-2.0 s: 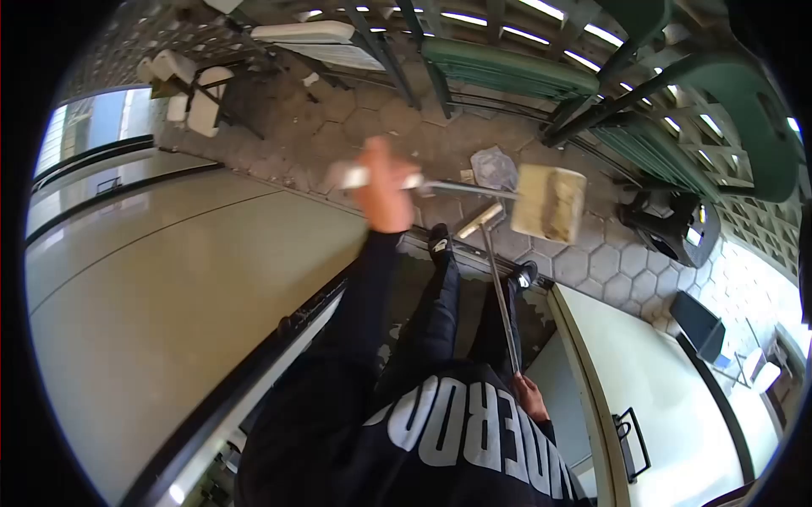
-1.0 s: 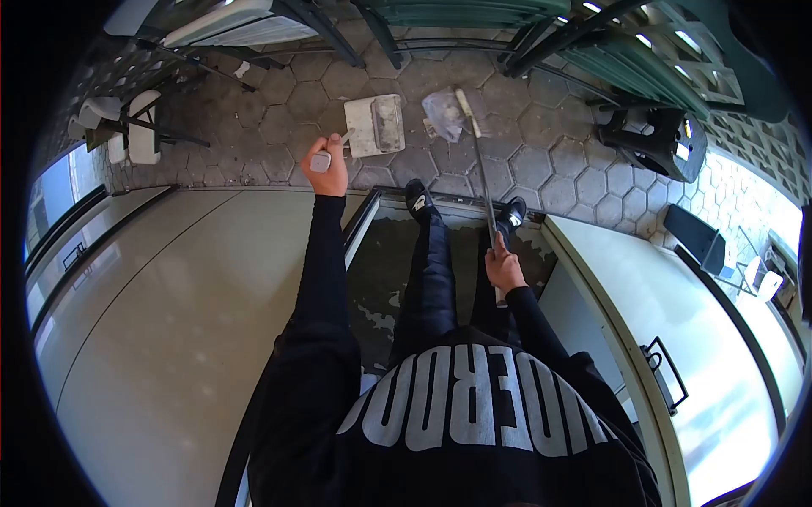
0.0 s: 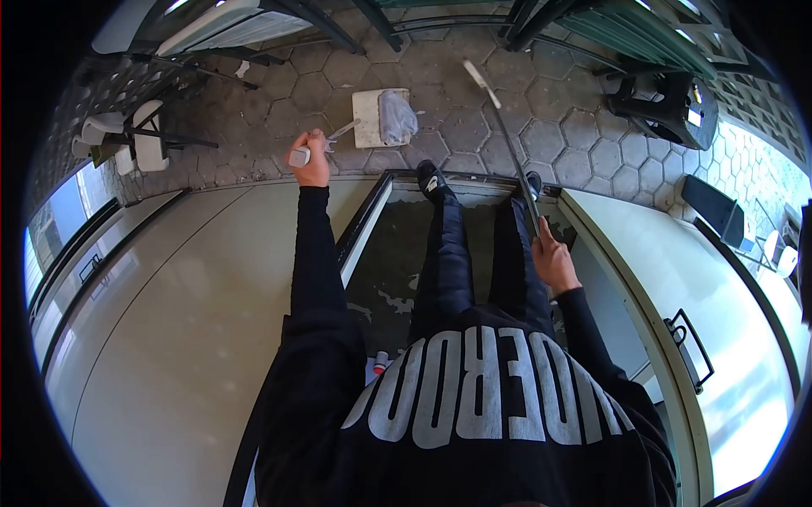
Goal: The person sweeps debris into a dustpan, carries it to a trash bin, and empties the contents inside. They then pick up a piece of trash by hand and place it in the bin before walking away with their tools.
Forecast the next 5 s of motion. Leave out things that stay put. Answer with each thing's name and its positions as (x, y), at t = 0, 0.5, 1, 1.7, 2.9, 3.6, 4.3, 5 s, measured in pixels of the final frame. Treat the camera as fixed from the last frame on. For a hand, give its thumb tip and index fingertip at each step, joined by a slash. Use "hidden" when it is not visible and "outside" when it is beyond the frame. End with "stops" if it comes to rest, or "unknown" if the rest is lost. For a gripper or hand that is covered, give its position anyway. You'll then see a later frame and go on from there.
long-handled cream dustpan: (369, 120) (369, 123) (394, 119) (485, 104) (472, 129) (441, 119) (383, 97) (361, 97)
broom with metal handle: (516, 162) (431, 182) (500, 182) (622, 176) (643, 171) (628, 176) (487, 186) (467, 162)
crumpled plastic bag: (397, 119) (398, 117) (413, 113) (495, 108) (485, 123) (458, 118) (401, 88) (380, 92)
left hand: (314, 132)/(319, 146) (282, 156)/(293, 170) (216, 198)/(243, 201) (228, 166)/(257, 171) (215, 200)/(234, 203) (202, 186)/(223, 185) (257, 287)/(278, 279) (231, 304)/(256, 297)
right hand: (536, 242)/(542, 218) (464, 237)/(460, 221) (572, 256)/(565, 237) (706, 262)/(697, 245) (745, 279)/(736, 263) (721, 299)/(714, 282) (540, 237)/(535, 239) (513, 198)/(517, 193)

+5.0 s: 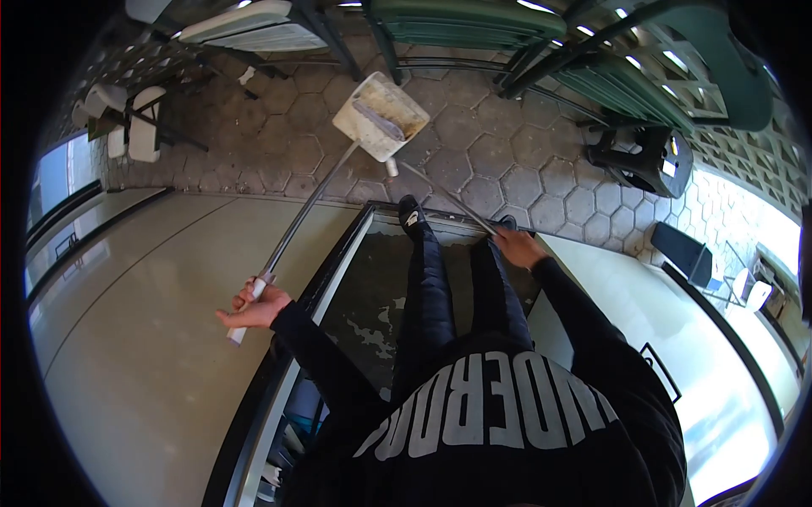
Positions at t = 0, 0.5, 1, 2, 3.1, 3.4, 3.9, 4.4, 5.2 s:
long-handled cream dustpan: (370, 127) (350, 142) (370, 159) (367, 161) (374, 170) (348, 173) (299, 197) (348, 185) (385, 185)
broom with metal handle: (454, 202) (490, 195) (461, 206) (481, 221) (464, 239) (438, 220) (400, 124) (380, 91) (399, 88)
crumpled plastic bag: (384, 124) (367, 145) (383, 164) (382, 166) (386, 175) (362, 179) (309, 185) hidden hidden
left hand: (217, 310)/(242, 307) (222, 278)/(246, 280) (311, 176)/(316, 182) (303, 185)/(306, 187) (303, 196)/(309, 204) (293, 195)/(299, 199) (288, 238)/(305, 243) (368, 242)/(385, 239) (405, 230)/(419, 226)
right hand: (494, 238)/(498, 234) (546, 259)/(546, 251) (479, 257)/(480, 245) (487, 297)/(493, 278) (481, 303)/(479, 293) (476, 274)/(470, 265) (472, 155)/(463, 131) (433, 72)/(416, 64) (467, 76)/(445, 66)

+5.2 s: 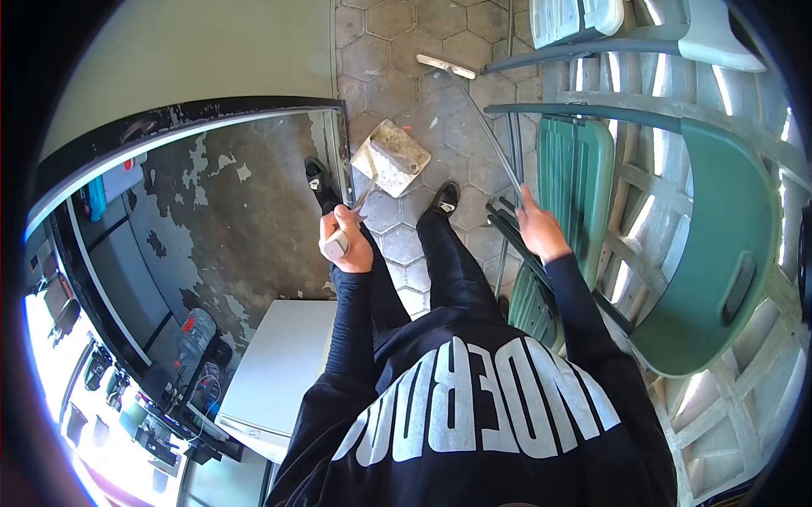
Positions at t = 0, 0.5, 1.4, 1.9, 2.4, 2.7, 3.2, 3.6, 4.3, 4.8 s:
long-handled cream dustpan: (384, 165) (369, 161) (378, 156) (393, 153) (396, 152) (393, 154) (387, 155) (376, 150) (359, 119) (350, 128)
broom with metal handle: (495, 144) (500, 178) (473, 219) (516, 229) (494, 243) (477, 236) (455, 247) (456, 230) (484, 114) (482, 115)
left hand: (339, 208)/(347, 216) (335, 194)/(338, 208) (373, 193)/(370, 202) (364, 190)/(363, 199) (347, 182)/(347, 190) (341, 176)/(341, 187) (333, 176)/(335, 186) (332, 180)/(334, 189) (327, 131)/(332, 143) (306, 147)/(314, 156)
right hand: (518, 217)/(525, 192) (520, 246)/(528, 224) (492, 298)/(497, 278) (515, 296)/(529, 274) (507, 305)/(510, 289) (489, 316)/(496, 298) (475, 309)/(478, 294) (480, 302)/(484, 287) (529, 161)/(531, 148) (542, 153)/(540, 139)

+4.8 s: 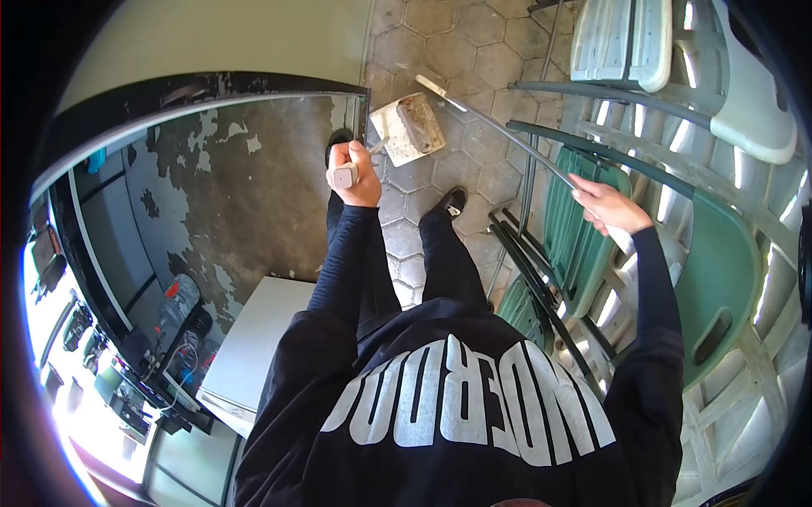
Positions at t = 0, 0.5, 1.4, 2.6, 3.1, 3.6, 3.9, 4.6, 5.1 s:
long-handled cream dustpan: (400, 133) (383, 137) (387, 137) hidden hidden hidden hidden hidden outside
broom with metal handle: (523, 146) (488, 175) (515, 187) outside hidden hidden outside hidden hidden
left hand: (352, 143)/(357, 153) (335, 158)/(342, 168) (325, 151)/(329, 169) unknown
right hand: (572, 194)/(569, 177) (532, 244)/(534, 223) (537, 268)/(539, 248) outside unknown

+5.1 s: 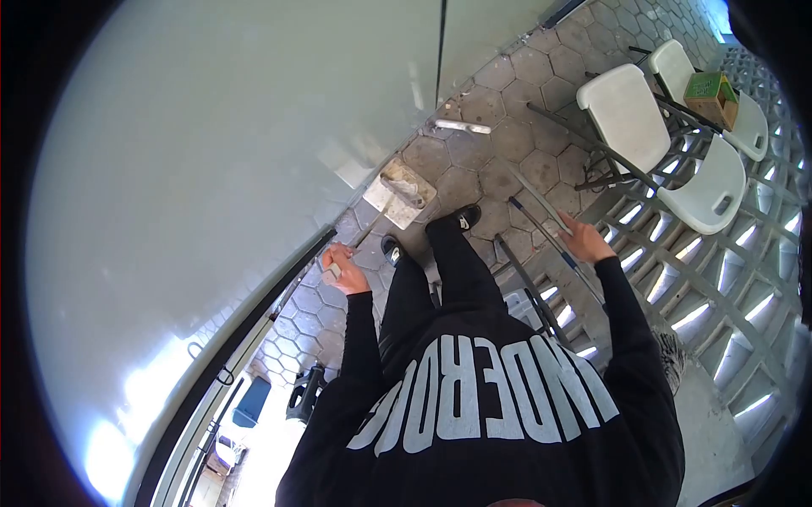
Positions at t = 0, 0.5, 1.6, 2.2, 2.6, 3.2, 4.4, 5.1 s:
long-handled cream dustpan: (395, 198) (362, 237) (373, 206) (359, 223) (359, 227) (359, 226) (343, 249) (342, 259)
broom with metal handle: (530, 189) (501, 213) (518, 165) (501, 172) (483, 193) (475, 218) (484, 207) (446, 230)
left hand: (334, 247)/(344, 255) (319, 275)/(331, 280) (337, 242)/(348, 242) (344, 247)/(352, 250) (346, 247)/(352, 251) (345, 246)/(350, 249) (323, 276)/(329, 271) (319, 278)/(324, 271)
right hand: (560, 231)/(560, 208) (534, 245)/(536, 223) (577, 207)/(575, 184) (575, 211)/(570, 189) (560, 217)/(555, 197) (554, 256)/(546, 236) (524, 244)/(525, 219) (500, 263)/(498, 240)

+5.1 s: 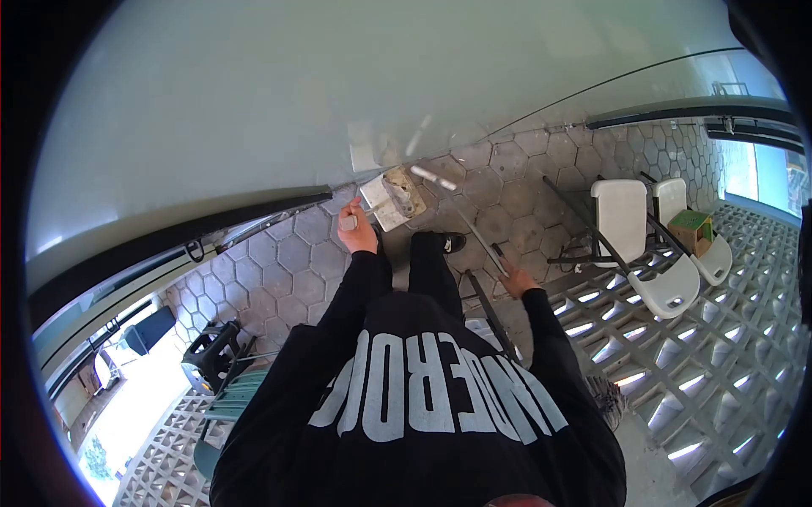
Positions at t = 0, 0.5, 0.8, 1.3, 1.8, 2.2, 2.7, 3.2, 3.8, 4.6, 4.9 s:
long-handled cream dustpan: (386, 202) (407, 217) (469, 233) (489, 242) (504, 238) (488, 220) (322, 357) (204, 451) (190, 420) (134, 396) (127, 407)
broom with metal handle: (472, 228) (508, 272) (534, 310) (553, 320) (592, 298) (586, 264) hidden hidden hidden hidden hidden
crumpled plastic bag: hidden hidden (484, 232) (504, 247) (515, 241) (460, 274) (335, 343) (197, 446) (182, 417) (128, 392) (122, 402)
crumpled white tissue: hidden hidden (485, 220) (504, 227) (517, 228) (453, 263) (311, 337) (196, 448) (187, 422) (131, 398) (124, 407)
left hand: (353, 207)/(358, 204) (306, 220)/(312, 219) (273, 226)/(281, 232) (247, 242)/(253, 259) (250, 270)/(257, 297) (254, 331)/(260, 327) (239, 445)/(254, 450) (210, 459)/(220, 460) (171, 427)/(176, 432) (160, 412)/(164, 409) (153, 426)/(155, 423)
right hand: (501, 276)/(504, 258) (506, 329)/(511, 317) (525, 330)/(516, 331) (561, 334)/(556, 342) (607, 330)/(600, 320) (575, 228)/(558, 219) (487, 186)/(478, 186) (260, 322)/(274, 309) (197, 384)/(201, 385) (130, 380)/(131, 382) (124, 392)/(124, 393)

